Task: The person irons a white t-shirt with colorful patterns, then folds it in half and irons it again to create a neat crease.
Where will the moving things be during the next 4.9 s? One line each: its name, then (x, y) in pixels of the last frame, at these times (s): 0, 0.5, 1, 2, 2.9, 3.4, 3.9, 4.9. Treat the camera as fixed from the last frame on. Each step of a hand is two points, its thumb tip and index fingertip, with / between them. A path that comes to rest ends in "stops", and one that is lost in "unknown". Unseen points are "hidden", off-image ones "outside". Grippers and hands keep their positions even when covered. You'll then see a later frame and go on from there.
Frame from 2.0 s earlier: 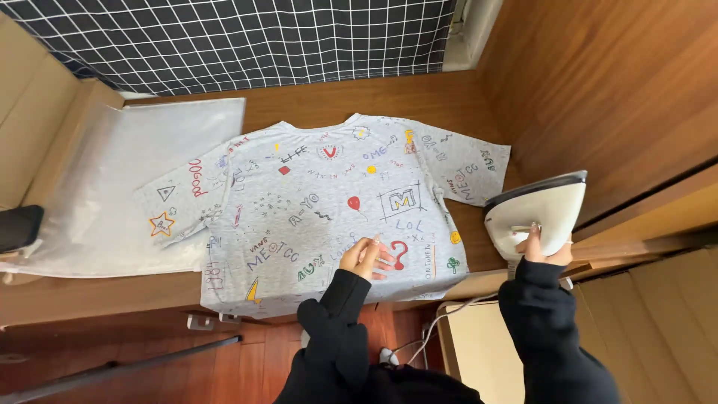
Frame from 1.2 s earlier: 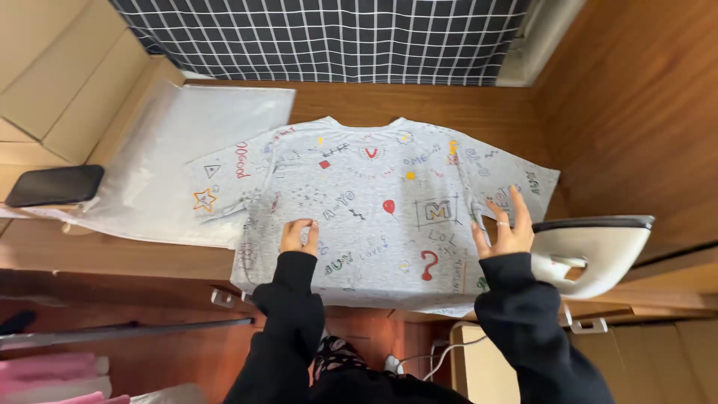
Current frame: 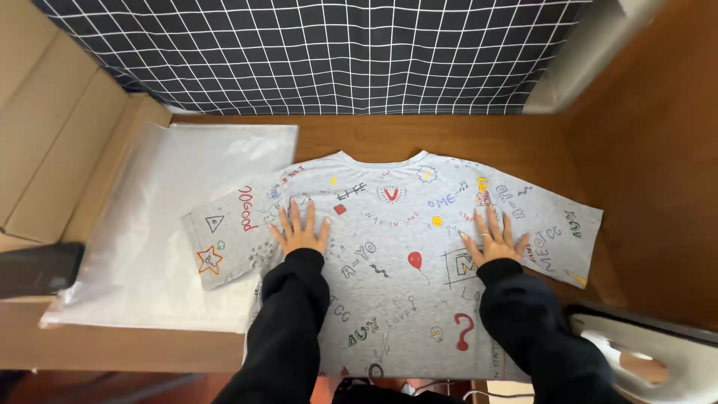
light grey-white t-shirt with colorful doodles: (393, 264) (392, 272) (390, 270) (391, 286) (389, 288) (388, 297) (385, 276) (388, 280)
left hand: (329, 221)/(312, 203) (325, 218)/(311, 200) (328, 217)/(311, 200) (260, 291)/(247, 280) (250, 339)/(244, 337) (225, 316)/(224, 315) (238, 274)/(233, 275) (301, 295)/(291, 270)
right hand: (466, 237)/(477, 212) (465, 235)/(477, 212) (469, 235)/(478, 210) (483, 330)/(499, 300) (526, 326)/(533, 327) (551, 290)/(551, 294) (542, 233)/(541, 242) (472, 292)/(483, 265)

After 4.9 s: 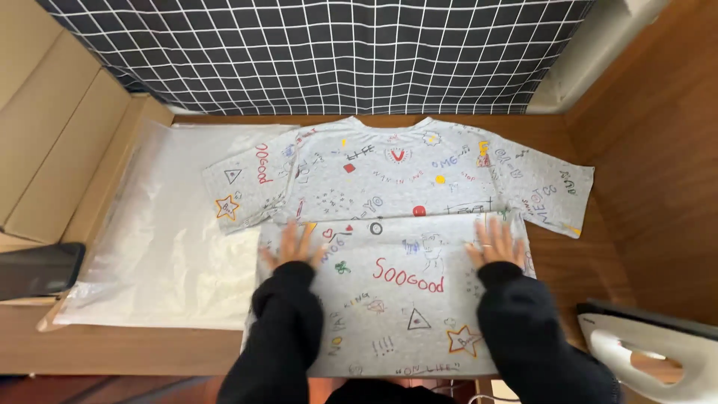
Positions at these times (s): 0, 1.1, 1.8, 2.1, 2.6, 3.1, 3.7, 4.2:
left hand: (314, 249)/(305, 227) (298, 246)/(284, 226) (296, 247)/(283, 225) (297, 247)/(284, 227) (294, 246)/(283, 227) (262, 243)/(256, 239) (264, 236)/(257, 234) (260, 234)/(254, 234)
right hand: (474, 249)/(484, 224) (491, 284)/(498, 257) (504, 284)/(518, 260) (470, 259)/(480, 236) (509, 245)/(532, 231) (522, 231)/(529, 235) (526, 225)/(534, 231) (526, 218)/(534, 220)

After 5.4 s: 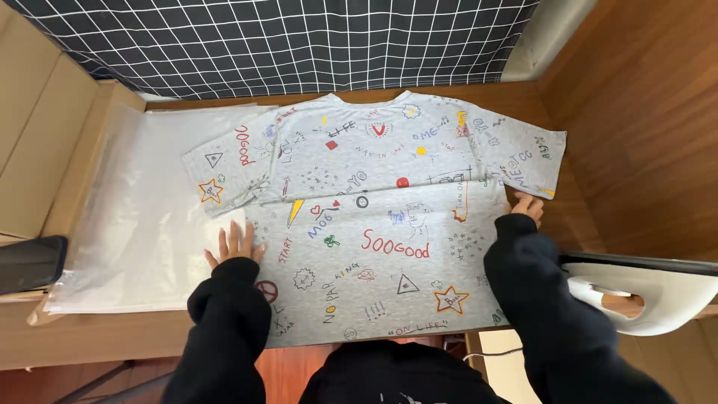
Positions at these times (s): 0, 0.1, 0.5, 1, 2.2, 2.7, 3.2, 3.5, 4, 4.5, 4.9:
white corded clothes iron: (642, 292) (642, 292) (642, 292) (642, 292) (642, 292) (628, 280) (489, 329) (425, 317) (444, 293) (550, 300) (433, 298)
left hand: (264, 246)/(253, 225) (278, 251)/(268, 228) (282, 255)/(271, 234) (297, 287)/(280, 265) (366, 274)/(359, 257) (370, 271)/(362, 255) stops
right hand: (515, 200)/(517, 197) (480, 213)/(492, 194) (484, 230)/(506, 210) (440, 280)/(445, 249) (645, 316)/(657, 343) (612, 300)/(627, 306) (480, 316)/(483, 319) (406, 300)/(409, 294) (452, 275)/(448, 274) (542, 268)/(549, 278) (414, 289)/(414, 279)

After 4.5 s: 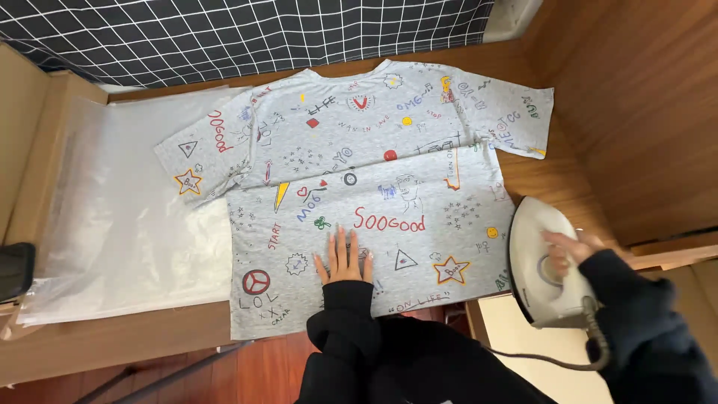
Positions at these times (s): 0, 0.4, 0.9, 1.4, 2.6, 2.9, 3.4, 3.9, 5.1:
white corded clothes iron: (547, 265) (430, 274) (477, 252) (531, 249) (524, 231) (410, 231) (462, 195) (464, 199) (539, 242)
right hand: (538, 233)/(545, 244) (410, 267)/(409, 257) (486, 233)/(485, 234) (495, 238)/(517, 254) (493, 219)/(505, 206) (385, 215)/(390, 210) (454, 171)/(460, 172) (432, 190)/(438, 187) (507, 228)/(530, 243)

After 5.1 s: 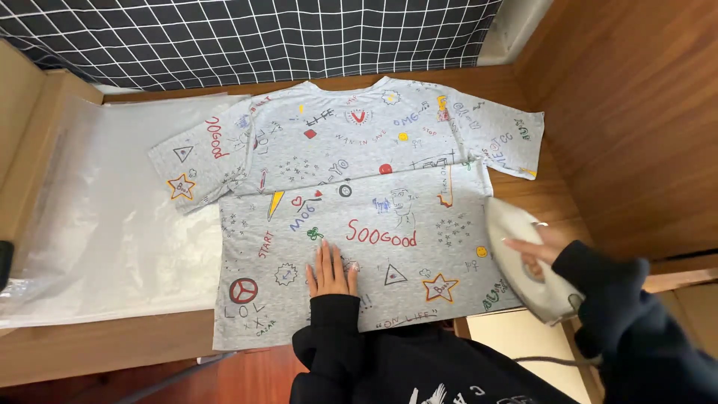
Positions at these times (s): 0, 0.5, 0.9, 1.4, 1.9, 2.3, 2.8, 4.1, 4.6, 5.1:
white corded clothes iron: (530, 260) (419, 288) (537, 265) (494, 276) (415, 290) (527, 255) (510, 259) (357, 276) (258, 303) (326, 285)
left hand: (355, 267)/(335, 245) (360, 266)/(339, 242) (359, 268)/(340, 246) (357, 268)/(338, 247) (357, 267)/(339, 246) (357, 268)/(339, 245) (359, 256)/(350, 240) (363, 286)/(356, 294) (283, 294)/(270, 307) (346, 287)/(333, 293)
right hand: (499, 245)/(521, 261) (406, 277)/(411, 269) (533, 247)/(543, 250) (471, 260)/(473, 255) (402, 277)/(410, 267) (517, 234)/(538, 236) (492, 233)/(504, 246) (469, 223)/(476, 196) (467, 223)/(477, 197) (406, 226)/(411, 199)

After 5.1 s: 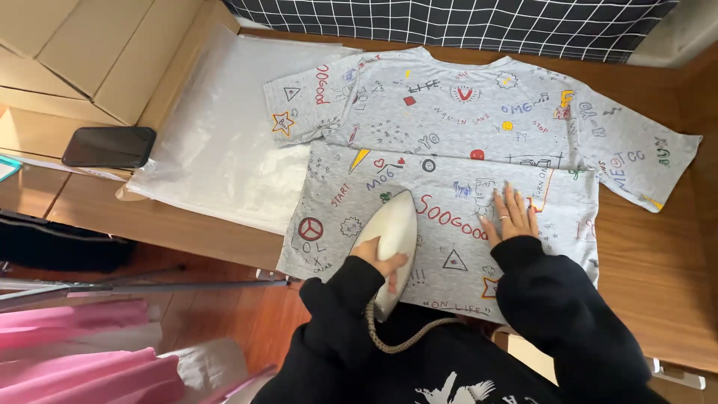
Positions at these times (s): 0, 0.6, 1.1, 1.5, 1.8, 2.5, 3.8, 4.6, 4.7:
white corded clothes iron: (386, 249) (284, 237) (356, 244) (339, 247) (298, 251) (288, 234) (254, 281) (374, 240) (363, 237)
left hand: (405, 257)/(390, 259) (292, 227)/(287, 236) (378, 250)/(363, 250) (342, 247)/(324, 243) (306, 249)/(293, 253) (325, 230)/(298, 229) (267, 267)/(249, 273) (383, 233)/(373, 236) (368, 232)/(355, 234)

